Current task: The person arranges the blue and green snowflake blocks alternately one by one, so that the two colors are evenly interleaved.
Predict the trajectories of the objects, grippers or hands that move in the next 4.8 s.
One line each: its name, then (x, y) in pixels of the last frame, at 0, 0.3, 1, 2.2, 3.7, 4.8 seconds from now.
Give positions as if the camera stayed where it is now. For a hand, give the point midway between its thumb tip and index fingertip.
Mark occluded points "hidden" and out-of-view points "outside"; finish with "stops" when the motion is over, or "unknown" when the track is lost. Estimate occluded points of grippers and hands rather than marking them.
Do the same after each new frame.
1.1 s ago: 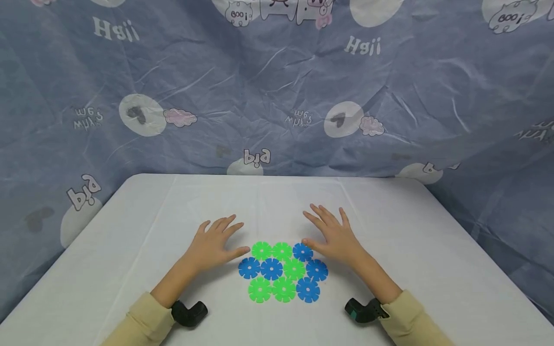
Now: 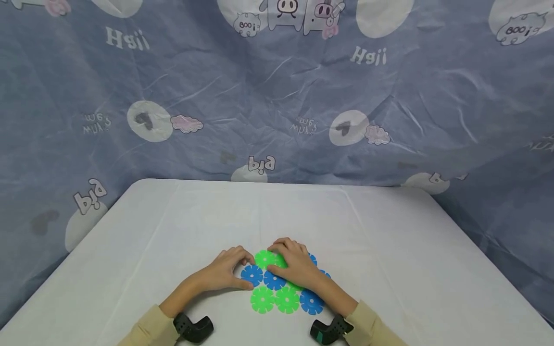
blue snowflake block: (252, 276) (252, 276) (251, 271) (244, 250) (247, 236) (247, 235)
green snowflake block: (265, 259) (265, 259) (267, 257) (276, 251) (274, 254) (275, 247)
left hand: (260, 276) (260, 276) (259, 272) (251, 247) (255, 235) (254, 235)
right hand: (273, 259) (272, 260) (274, 258) (281, 244) (279, 249) (280, 241)

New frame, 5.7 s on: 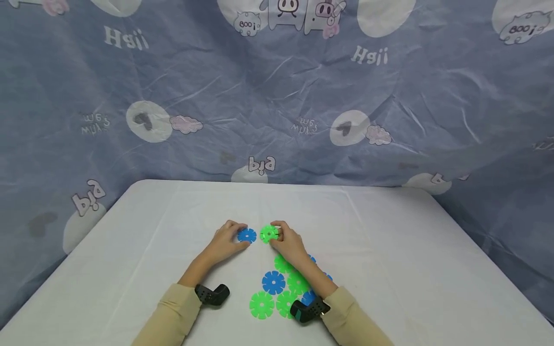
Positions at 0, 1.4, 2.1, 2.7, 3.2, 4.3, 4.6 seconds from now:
blue snowflake block: (274, 283) (274, 283) (274, 283) (275, 282) (276, 282) (287, 235) (288, 236)
right hand: (277, 232) (274, 236) (277, 258) (277, 285) (278, 281) (294, 231) (297, 234)

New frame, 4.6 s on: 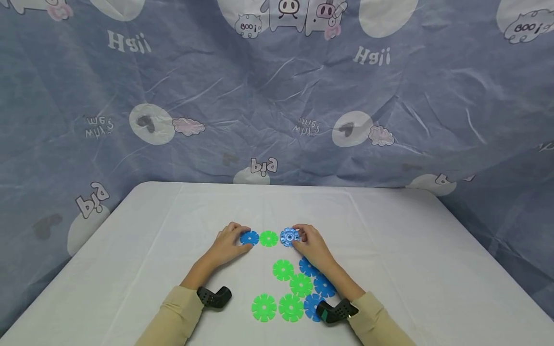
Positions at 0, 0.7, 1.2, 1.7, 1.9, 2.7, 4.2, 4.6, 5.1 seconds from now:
green snowflake block: (283, 270) (283, 270) (283, 270) (283, 270) (284, 270) (285, 267) (308, 239) stops
right hand: (298, 235) (294, 243) (293, 242) (288, 266) (289, 270) (290, 267) (313, 241) stops

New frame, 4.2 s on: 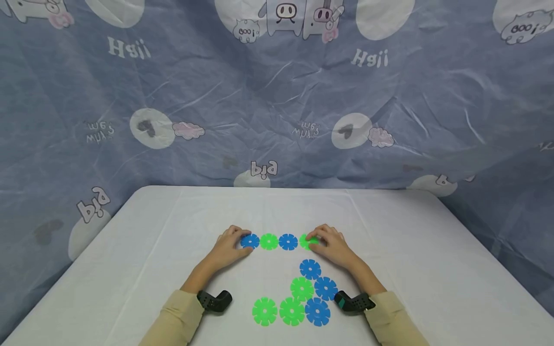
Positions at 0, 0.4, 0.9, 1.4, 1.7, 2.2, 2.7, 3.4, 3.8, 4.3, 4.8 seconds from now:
blue snowflake block: (310, 269) (310, 269) (310, 269) (310, 269) (310, 269) (310, 269) (310, 269) (311, 268) (312, 270) (323, 249) (328, 238)
right hand: (313, 243) (312, 244) (311, 244) (311, 243) (313, 241) (311, 258) (312, 266) (315, 267) (313, 266) (327, 242) (334, 235)

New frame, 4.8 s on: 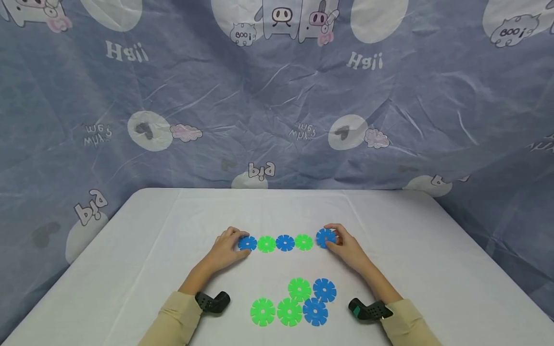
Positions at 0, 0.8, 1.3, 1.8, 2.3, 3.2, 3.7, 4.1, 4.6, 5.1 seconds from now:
green snowflake block: (299, 290) (299, 290) (299, 290) (299, 290) (299, 290) (299, 290) (299, 290) (301, 288) (309, 279) (346, 236)
right hand: (331, 236) (330, 240) (328, 242) (326, 241) (304, 273) (304, 288) (306, 289) (308, 289) (314, 273) (351, 232)

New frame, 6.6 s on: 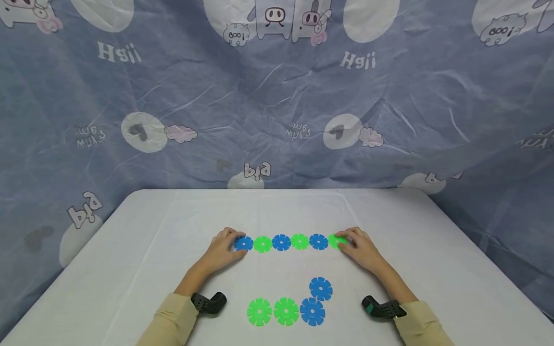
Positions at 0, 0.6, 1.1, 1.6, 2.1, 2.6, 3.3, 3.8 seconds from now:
blue snowflake block: (320, 289) (320, 289) (320, 289) (320, 289) (320, 288) (322, 287) (332, 264) (350, 241)
right hand: (344, 240) (332, 254) (325, 272) (329, 285) (330, 287) (331, 286) (340, 257) (357, 234)

